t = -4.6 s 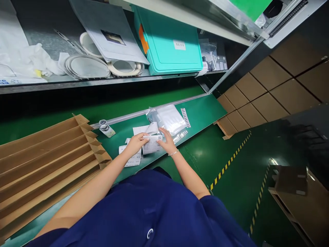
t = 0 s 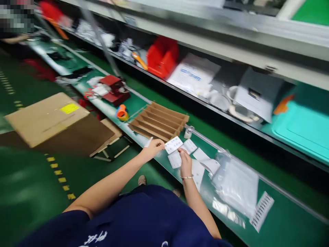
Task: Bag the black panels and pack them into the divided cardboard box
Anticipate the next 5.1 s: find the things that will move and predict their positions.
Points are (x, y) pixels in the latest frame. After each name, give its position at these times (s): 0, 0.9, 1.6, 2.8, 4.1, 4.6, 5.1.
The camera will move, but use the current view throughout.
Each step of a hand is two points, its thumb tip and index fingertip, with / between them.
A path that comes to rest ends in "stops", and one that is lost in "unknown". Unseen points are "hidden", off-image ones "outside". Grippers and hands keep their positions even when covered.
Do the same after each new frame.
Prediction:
white label with QR code: hidden (9, 138) (23, 109) (47, 108) hidden (44, 99) (30, 89)
white label with printed text: (173, 145) (37, 131) (46, 105) (63, 104) stops
right hand: (182, 150)/(178, 149) (53, 126)/(58, 127) (55, 103)/(60, 106) (70, 101)/(74, 104) (73, 103)/(78, 97) (36, 95)/(45, 99) (29, 85)/(34, 89)

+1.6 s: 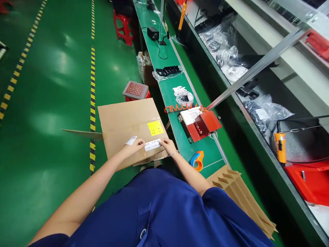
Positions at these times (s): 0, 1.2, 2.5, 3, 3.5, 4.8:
white label with QR code: (132, 140) (140, 126) hidden (153, 133) (155, 129) (154, 121)
white label with printed text: (153, 145) (156, 130) stops
left hand: (146, 144)/(143, 147) (152, 129)/(149, 130) unknown
right hand: (158, 140)/(159, 144) (161, 127)/(162, 129) (163, 129)/(168, 122) (150, 127)/(152, 131) (158, 125)/(156, 128) (160, 121)/(163, 124)

